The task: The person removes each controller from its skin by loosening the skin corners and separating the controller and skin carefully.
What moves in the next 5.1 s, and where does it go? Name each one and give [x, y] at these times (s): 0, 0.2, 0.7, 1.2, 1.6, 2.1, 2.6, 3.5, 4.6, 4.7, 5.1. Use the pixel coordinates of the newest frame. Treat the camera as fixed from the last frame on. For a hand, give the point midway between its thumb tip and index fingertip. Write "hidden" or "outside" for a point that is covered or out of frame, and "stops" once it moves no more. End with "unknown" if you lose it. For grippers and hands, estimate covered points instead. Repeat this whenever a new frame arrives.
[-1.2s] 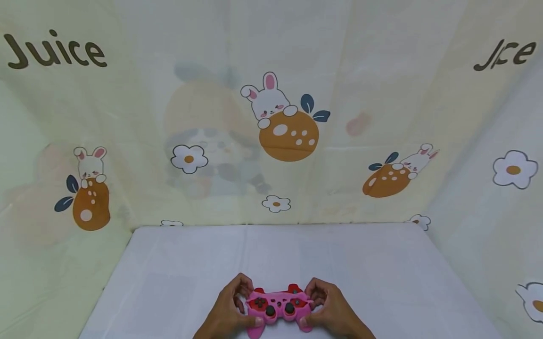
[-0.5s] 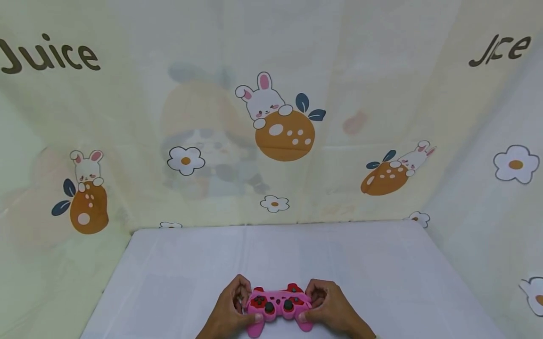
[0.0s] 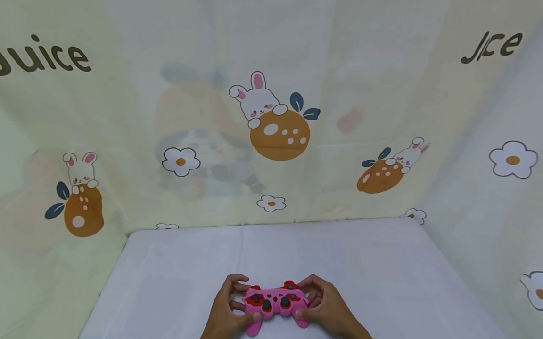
left hand: [264, 289] [263, 290] [272, 286] [278, 282] [284, 285] [286, 291] [288, 295] [290, 302] stops
right hand: [306, 294] [307, 297] [293, 286] [291, 288] [291, 290] [290, 289] [299, 306] [294, 308] [293, 302] stops

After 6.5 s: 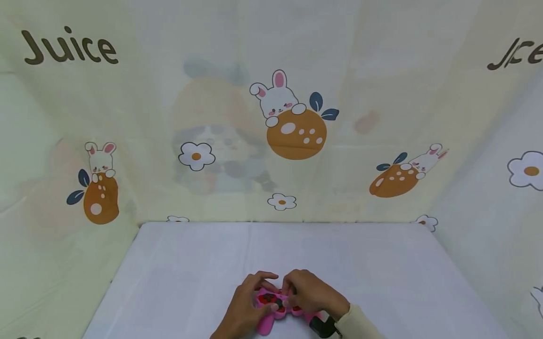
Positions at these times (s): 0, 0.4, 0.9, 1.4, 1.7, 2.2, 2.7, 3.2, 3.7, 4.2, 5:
pink silicone controller skin: [283, 303] [283, 304] [282, 305] [282, 307] [281, 310] [280, 313] [280, 316] [276, 314] [279, 311] [276, 311] [270, 311]
left hand: [286, 286] [288, 290] [288, 292] [288, 301] [288, 303] [286, 307] [287, 310] [289, 305] [283, 295] [273, 294] [274, 291]
right hand: [293, 298] [293, 295] [290, 301] [289, 307] [289, 309] [290, 311] [290, 313] [289, 307] [289, 304] [269, 297] [269, 298]

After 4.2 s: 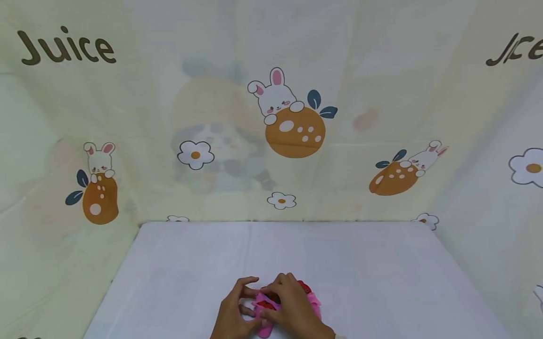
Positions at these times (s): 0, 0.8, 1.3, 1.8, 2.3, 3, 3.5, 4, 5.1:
pink silicone controller skin: [277, 310] [270, 309] [269, 310] [271, 309] [268, 310] [270, 314] [279, 310] [286, 307] [285, 302]
right hand: [269, 296] [269, 297] [267, 298] [270, 297] [269, 301] [267, 303] [283, 305] [314, 301] [317, 302]

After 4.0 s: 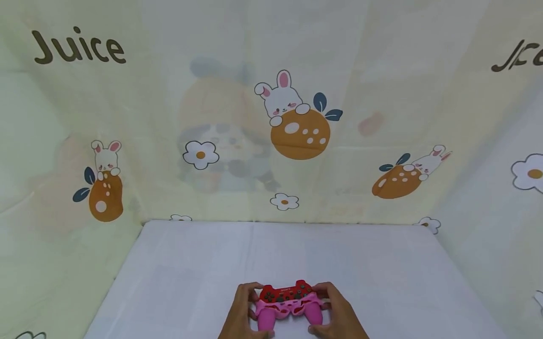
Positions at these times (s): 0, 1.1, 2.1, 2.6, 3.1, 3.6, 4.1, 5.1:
red game controller: [286, 295] [285, 293] [285, 293] [285, 290] [286, 277] stops
pink silicone controller skin: [288, 308] [287, 303] [285, 305] [284, 302] [286, 304] [296, 330] [298, 338] [299, 336]
left hand: [278, 301] [273, 298] [270, 298] [269, 294] [276, 290] [289, 309] [304, 326] [290, 332]
right hand: [316, 302] [319, 303] [321, 308] [320, 307] [313, 300] [321, 326] outside [312, 318]

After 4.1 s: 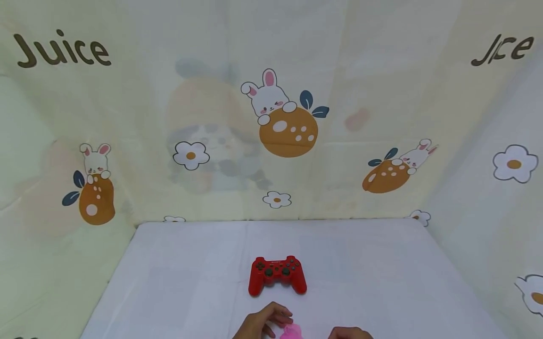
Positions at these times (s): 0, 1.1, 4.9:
left hand: [297, 321] [284, 327] unknown
right hand: outside [305, 313] unknown

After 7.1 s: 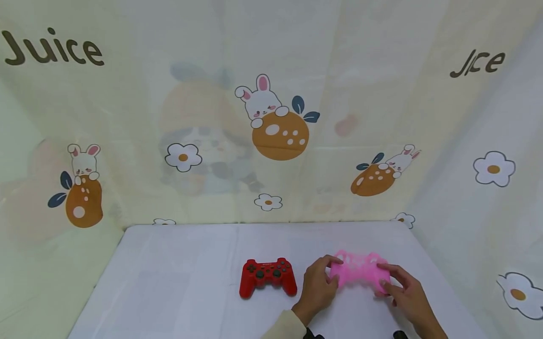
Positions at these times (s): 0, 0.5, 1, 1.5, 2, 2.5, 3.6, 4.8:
red game controller: [267, 274] [267, 274] [267, 274] [267, 274] [267, 274] [268, 272] [287, 275] [285, 276]
left hand: [346, 265] [344, 270] [347, 264] [324, 259] [267, 260] [257, 267] [280, 268] [272, 269]
right hand: [383, 267] [381, 275] [379, 266] [343, 255] [296, 262] [287, 267] [307, 271] [296, 271]

